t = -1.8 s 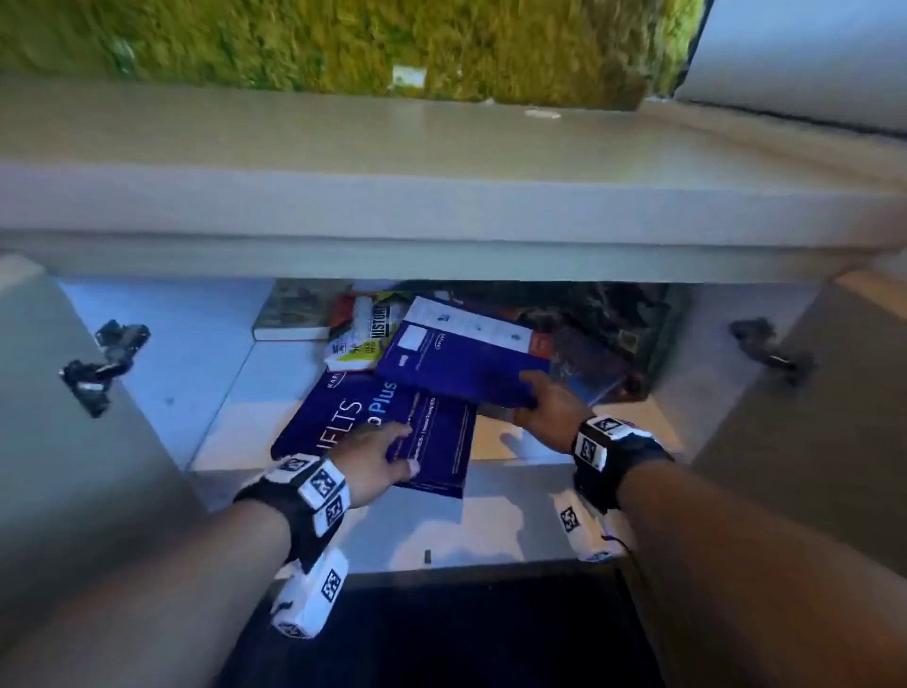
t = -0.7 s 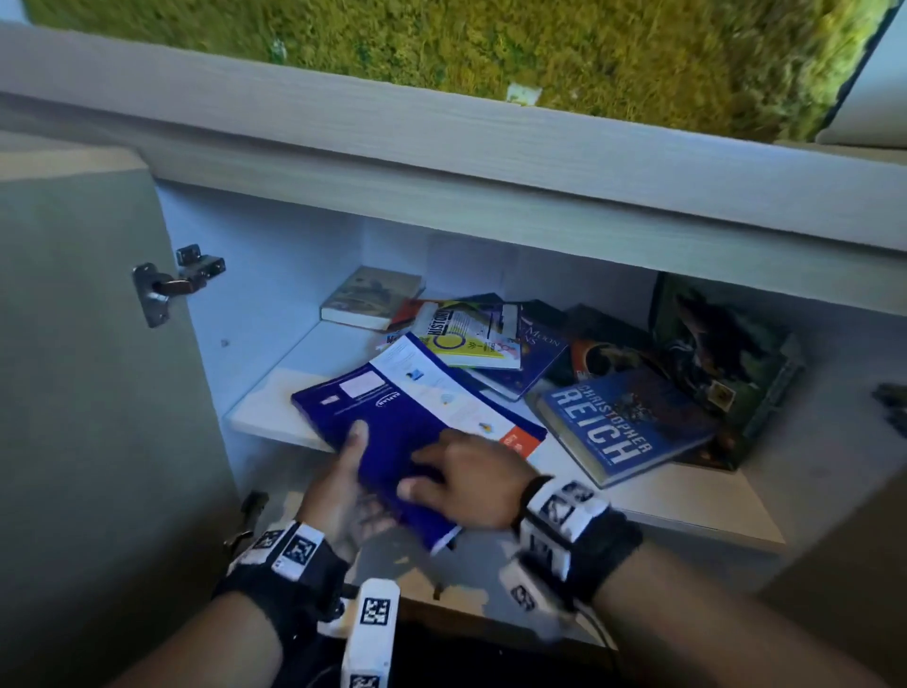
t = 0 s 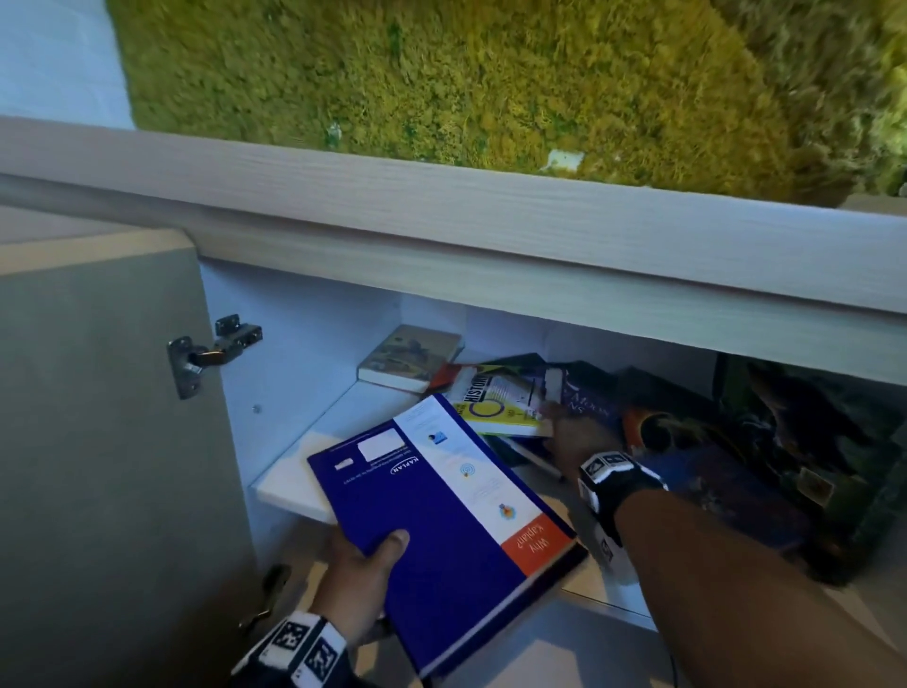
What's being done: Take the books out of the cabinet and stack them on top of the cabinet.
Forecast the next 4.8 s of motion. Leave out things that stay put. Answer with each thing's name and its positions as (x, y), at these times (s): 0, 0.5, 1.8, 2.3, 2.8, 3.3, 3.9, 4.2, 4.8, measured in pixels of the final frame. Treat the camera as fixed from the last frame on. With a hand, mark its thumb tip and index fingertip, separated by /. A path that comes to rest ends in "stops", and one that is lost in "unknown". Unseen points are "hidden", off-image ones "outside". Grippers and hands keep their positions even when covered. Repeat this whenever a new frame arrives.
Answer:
purple IELTS Prep Plus book: (451, 546) (453, 546) outside hidden outside outside outside stops
purple Kaplan book with white stripe: (439, 525) (442, 522) outside hidden outside outside outside stops
colorful History book: (493, 397) (516, 374) (480, 437) hidden outside outside outside stops
blue Sun & Moon Signs book: (578, 404) (578, 404) (578, 404) (578, 404) (578, 404) (578, 404) (578, 404) (578, 404) (594, 442)
blue Christopher Reich book: (716, 489) (716, 489) (716, 489) (716, 489) (716, 489) (716, 489) (716, 489) (693, 499) (689, 513)
left hand: (401, 532)/(383, 520) (405, 531)/(387, 527) (429, 422)/(432, 470) unknown
right hand: (549, 436)/(545, 408) (576, 410)/(595, 401) (632, 494)/(599, 561) unknown

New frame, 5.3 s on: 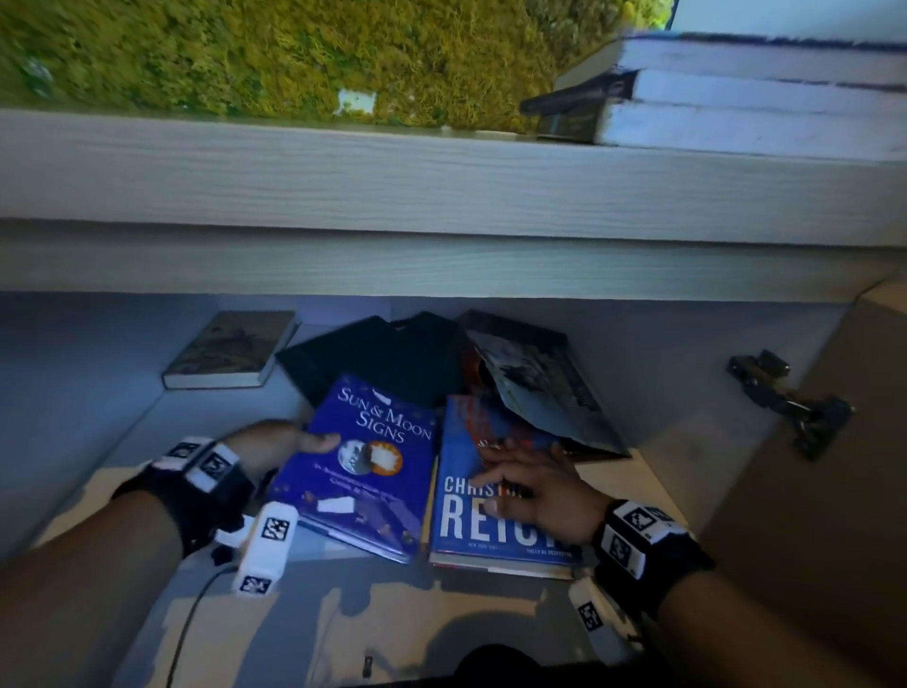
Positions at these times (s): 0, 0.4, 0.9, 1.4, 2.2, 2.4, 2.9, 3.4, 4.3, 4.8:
blue Sun & Moon Signs book: (361, 462) (418, 422) (455, 492) (450, 490) (444, 487) (429, 519) (431, 513) (436, 515) (434, 632) outside
blue Christopher Reich book: (503, 485) (501, 513) (454, 585) (444, 587) (445, 584) (424, 568) (424, 562) (430, 564) (400, 652) hidden
dark green folder with taped spine: (347, 362) (347, 362) (347, 362) (342, 367) (389, 359) (424, 444) (440, 440) (419, 426) (395, 503) (250, 532)
left hand: (348, 462)/(333, 463) (387, 417)/(394, 430) (428, 457)/(424, 470) (365, 444)/(358, 407) (335, 369)/(338, 369) (359, 508)/(374, 491) (395, 484)/(384, 536) (361, 442)/(385, 495) (351, 541)/(342, 566) unknown
right hand: (482, 501)/(468, 485) (519, 447)/(527, 457) (494, 471)/(494, 482) (490, 463)/(488, 444) (487, 456)/(483, 439) (479, 460)/(471, 464) (534, 454)/(512, 473) (570, 447)/(564, 465) (458, 519)/(461, 540) (561, 468)/(519, 477)

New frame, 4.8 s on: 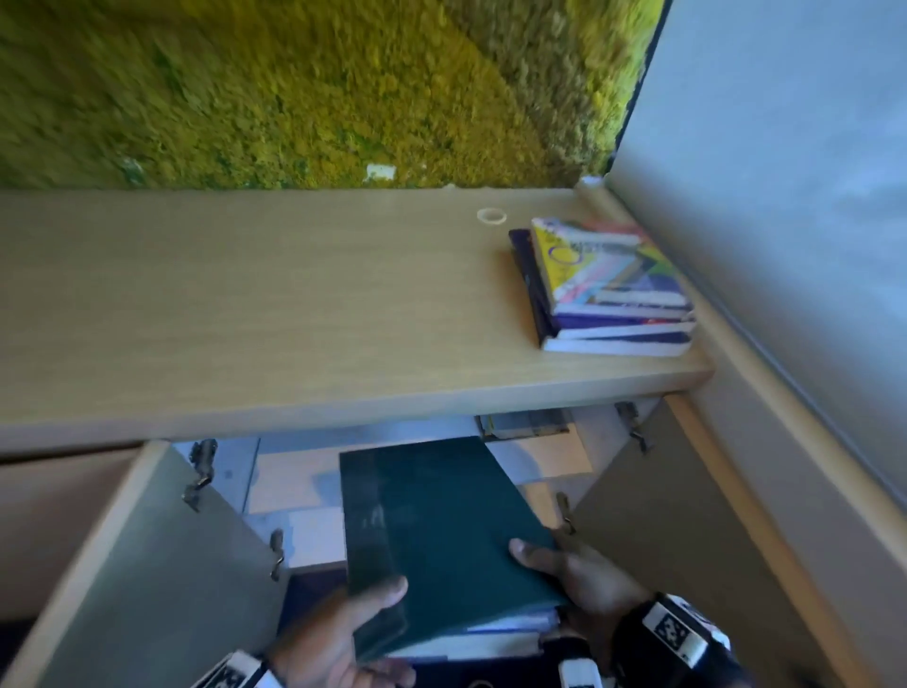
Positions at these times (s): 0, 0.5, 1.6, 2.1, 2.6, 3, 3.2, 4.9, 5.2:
blue Sun & Moon Signs book: (496, 624) (548, 464) (457, 338) stops
blue Christopher Reich book: (475, 647) hidden (459, 343) stops
dark green folder with taped spine: (446, 539) (453, 337) (465, 280) stops
illustrated magazine: (524, 424) (524, 424) (524, 424) (504, 396) (496, 412) (473, 439) (469, 437) (340, 453) (361, 451)
dark green folder: (496, 365) (496, 365) (496, 365) (496, 365) (496, 365) (438, 405) (435, 401) (317, 410) (330, 414)
dark green folder: (446, 403) (446, 403) (446, 403) (446, 403) (435, 410) (416, 449) (409, 449) (403, 445) (414, 441)
light green notebook: (403, 405) (403, 405) (403, 405) (403, 405) (403, 405) (370, 446) (365, 441) (423, 430) (431, 427)
orange Constitution booklet: (423, 442) (423, 442) (423, 442) (423, 442) (423, 442) (404, 489) stops
left hand: (407, 595)/(395, 596) (423, 476)/(418, 448) (442, 460)/(436, 431) (462, 403)/(446, 372) (455, 430)/(444, 398) (425, 455)/(410, 429) (405, 430)/(395, 426) (289, 449)/(295, 451) (311, 450)/(314, 452)
right hand: (511, 542)/(504, 529) (565, 358)/(539, 349) (513, 447)/(508, 450) (492, 423)/(492, 388) (502, 432)/(497, 407) (481, 444)/(487, 419) (485, 428)/(509, 399) (415, 439)/(431, 427) (434, 422)/(441, 428)

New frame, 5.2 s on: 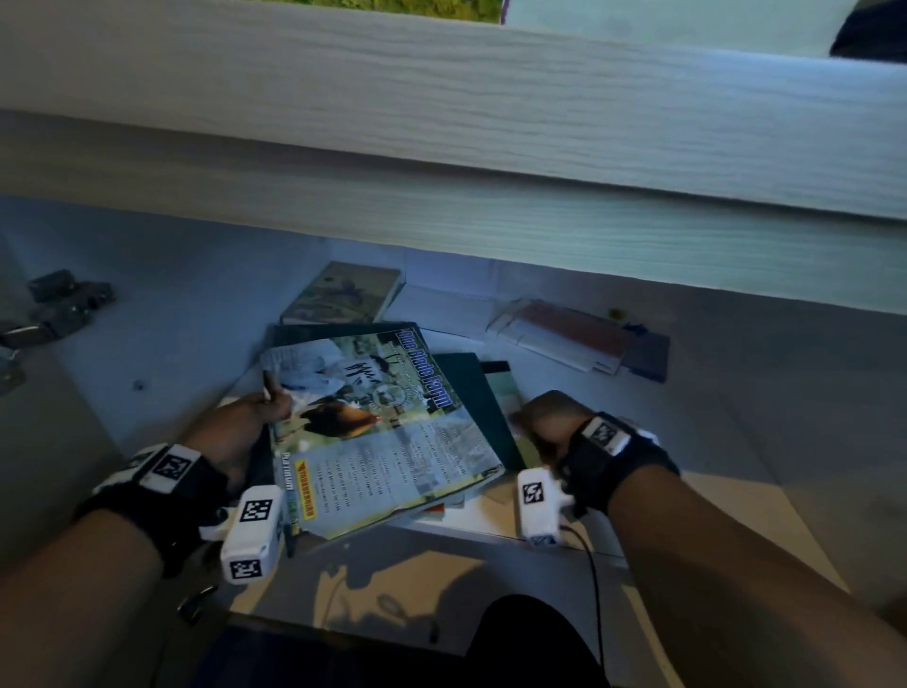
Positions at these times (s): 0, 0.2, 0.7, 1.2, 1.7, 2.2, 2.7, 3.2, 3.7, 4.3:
illustrated magazine: (376, 426) (379, 430) (389, 432) (382, 451) (393, 419) (405, 462) (440, 517) (424, 563) outside hidden
dark green folder: (340, 340) (347, 340) (342, 343) (293, 332) (279, 324) (298, 337) (403, 358) (385, 354) (227, 194) hidden
dark green folder: (475, 404) (482, 419) (474, 406) (473, 400) (466, 393) (491, 432) (536, 466) (511, 430) (603, 453) hidden
light green notebook: (507, 411) (515, 387) (536, 316) (384, 381) (369, 363) (383, 389) (464, 426) (458, 430) (406, 420) hidden
orange Constitution booklet: (437, 509) (434, 508) (428, 506) (423, 504) (414, 499) (547, 343) (401, 430) (383, 446) (101, 467) hidden
left hand: (296, 397)/(299, 402) (304, 404)/(304, 408) (322, 393)/(325, 412) (334, 399)/(337, 392) (318, 367)/(322, 361) (328, 409)/(337, 402) (364, 385)/(380, 425) (365, 450)/(372, 454) (22, 495)/(83, 473) unknown

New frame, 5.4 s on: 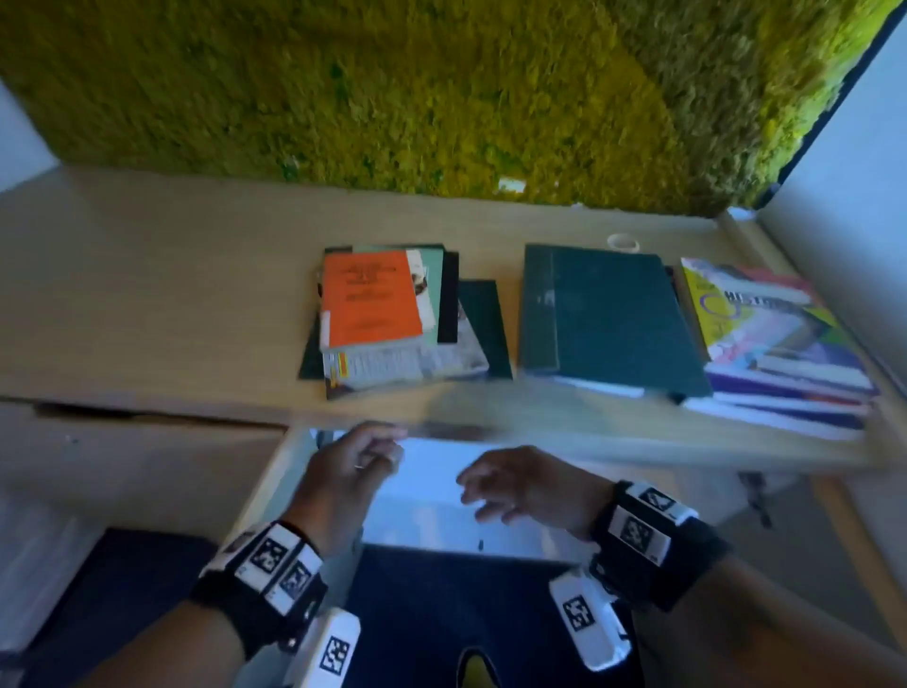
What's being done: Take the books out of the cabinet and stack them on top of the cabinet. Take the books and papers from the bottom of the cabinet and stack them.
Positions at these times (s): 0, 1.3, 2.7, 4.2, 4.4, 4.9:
bundle of red and blue booklets: hidden (562, 385) (574, 443) (572, 459) (575, 457) (598, 477)
white lined papers: (478, 375) (478, 375) (478, 375) (509, 398) (557, 411) (584, 439)
yellow Strange Angels book: hidden (462, 410) (526, 511) stops
left hand: (397, 460)/(409, 444) (458, 403)/(433, 370) (567, 460)/(552, 440) (510, 392)/(507, 388) (565, 415)/(558, 421) (568, 446)/(567, 420)
right hand: (476, 485)/(470, 492) (569, 402)/(587, 372) (581, 425)/(595, 428) (574, 450)/(579, 446) (576, 446)/(581, 447) (613, 419)/(597, 442)

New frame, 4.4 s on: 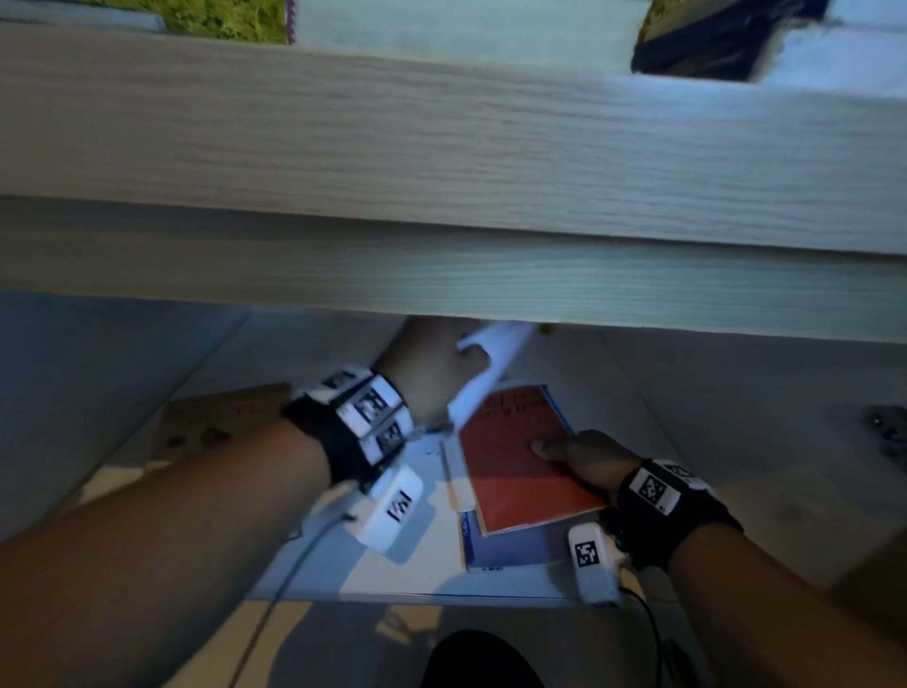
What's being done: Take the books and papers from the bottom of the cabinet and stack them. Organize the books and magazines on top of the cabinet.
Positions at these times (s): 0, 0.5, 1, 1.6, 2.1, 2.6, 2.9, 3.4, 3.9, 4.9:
bundle of red and blue booklets: (522, 465) (571, 503) (558, 496) (479, 496) (469, 497) (456, 524) (387, 641) hidden hidden outside
white lined papers: (479, 372) (537, 437) (516, 459) (429, 463) (420, 464) (479, 446) (391, 618) hidden hidden outside
yellow Strange Angels book: (213, 433) (213, 433) (213, 433) (235, 470) (293, 379) (403, 450) (358, 489) hidden hidden outside
left hand: (483, 352)/(470, 366) (503, 437)/(497, 387) (490, 450)/(467, 426) (242, 454)/(163, 426) (255, 339)/(255, 354) (384, 416)/(360, 442) (370, 473)/(367, 471) outside unknown
right hand: (525, 450)/(538, 463) (584, 395)/(564, 448) (525, 434)/(547, 455) (441, 434)/(479, 439) (428, 436)/(471, 436) (445, 398)/(458, 439) (406, 492)/(402, 515) outside unknown

